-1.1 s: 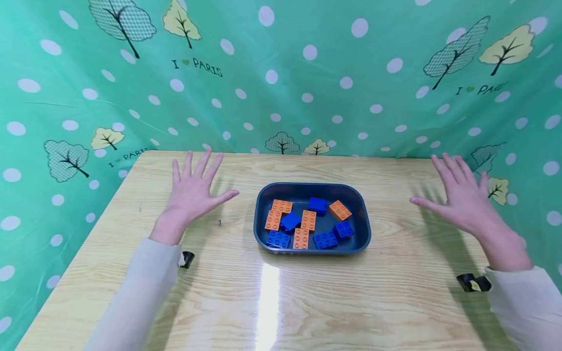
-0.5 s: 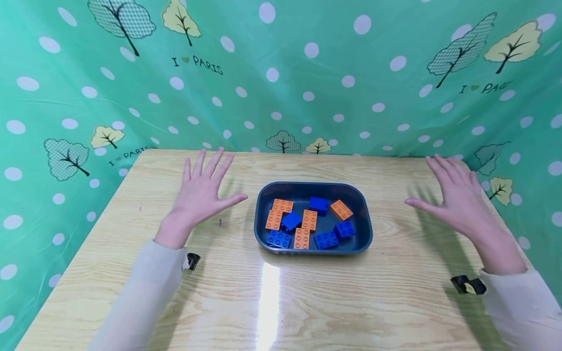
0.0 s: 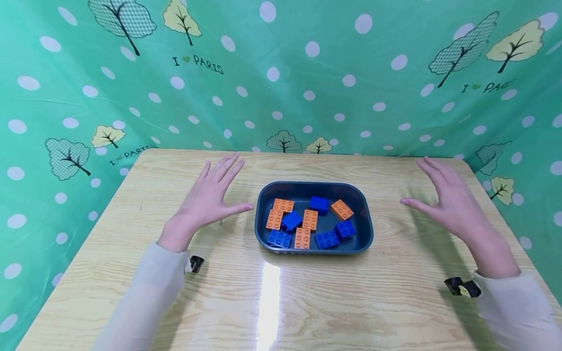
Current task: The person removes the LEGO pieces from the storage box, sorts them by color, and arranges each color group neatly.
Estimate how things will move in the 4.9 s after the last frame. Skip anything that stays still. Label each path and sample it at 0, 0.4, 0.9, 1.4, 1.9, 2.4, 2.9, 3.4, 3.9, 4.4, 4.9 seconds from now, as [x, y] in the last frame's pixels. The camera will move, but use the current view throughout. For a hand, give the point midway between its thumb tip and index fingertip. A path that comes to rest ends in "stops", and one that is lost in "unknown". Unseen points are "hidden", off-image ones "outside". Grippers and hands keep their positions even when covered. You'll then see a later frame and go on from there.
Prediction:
dark blue storage box: [314, 217] [314, 217] [314, 217] [314, 217] [314, 217] [314, 217] [314, 217] [312, 218] [310, 218] [302, 217] [302, 217]
blue square LEGO brick: [292, 221] [292, 221] [292, 221] [292, 221] [292, 221] [292, 221] [295, 218] [304, 208] [331, 189] [354, 180] [369, 179]
left hand: [243, 185] [257, 206] unknown
right hand: [411, 180] [395, 183] [367, 187] [329, 195] [291, 212] [285, 220] [292, 217] [304, 207] [332, 188] [358, 178] [374, 176]

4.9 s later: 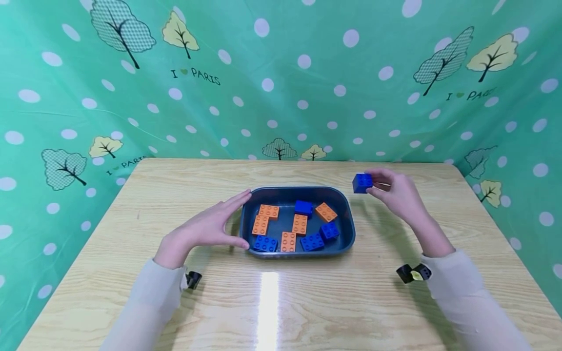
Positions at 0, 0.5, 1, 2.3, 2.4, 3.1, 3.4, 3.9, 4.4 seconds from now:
blue square LEGO brick: [328, 232] [328, 232] [328, 232] [328, 232] [328, 232] [326, 232] [317, 234] stops
right hand: [366, 181] [368, 186] [364, 191] [348, 190] [345, 192] [314, 222] [312, 228] [311, 236] [311, 236]

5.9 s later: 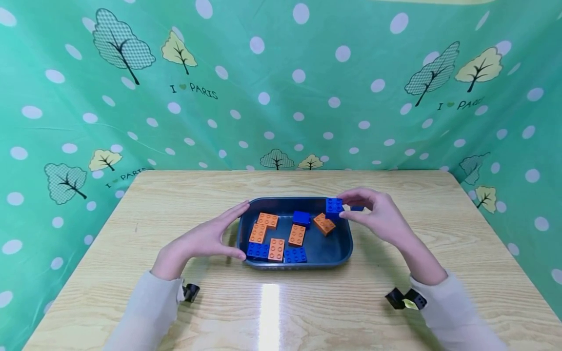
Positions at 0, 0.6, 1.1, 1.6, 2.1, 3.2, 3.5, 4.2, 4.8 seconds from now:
blue square LEGO brick: [334, 208] [359, 189] [371, 188] [377, 192] [374, 198] [371, 202] stops
right hand: [337, 205] [365, 188] [378, 185] [383, 189] [379, 194] [376, 198] [375, 198] [379, 194] [378, 192]

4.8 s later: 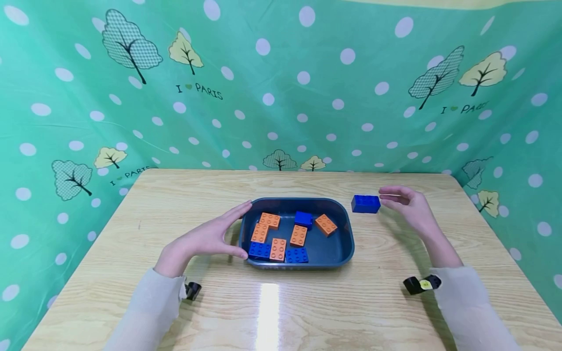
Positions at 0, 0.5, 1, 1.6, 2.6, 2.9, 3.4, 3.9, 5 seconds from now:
right hand: [381, 194] [376, 196] [373, 199] [365, 201] [315, 208] [300, 213] [300, 224] stops

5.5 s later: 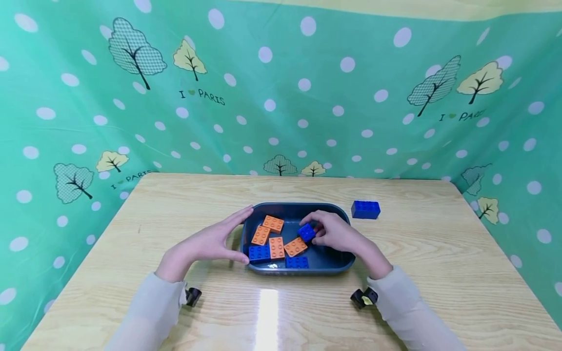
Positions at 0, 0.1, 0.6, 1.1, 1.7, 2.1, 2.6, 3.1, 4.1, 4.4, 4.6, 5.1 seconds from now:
blue square LEGO brick: [306, 232] [306, 232] [314, 218] [348, 197] [387, 194] [389, 206] [386, 210] stops
right hand: [304, 235] [305, 234] [313, 219] [350, 196] [392, 194] [393, 206] [387, 210] [391, 200] [271, 247] [261, 252] stops

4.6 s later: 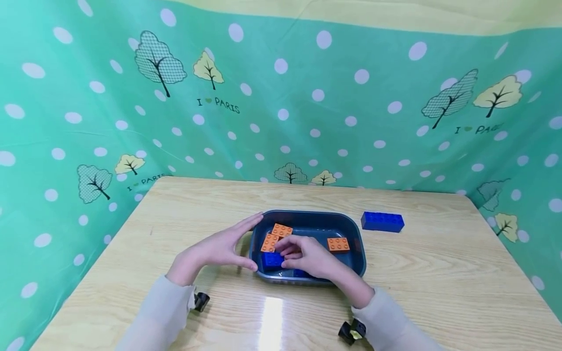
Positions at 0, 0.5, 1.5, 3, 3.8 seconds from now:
flat blue LEGO piece: [272, 260] [273, 261] [281, 242] [414, 225] [411, 227]
right hand: [274, 258] [272, 262] [281, 240] [417, 222] [415, 217]

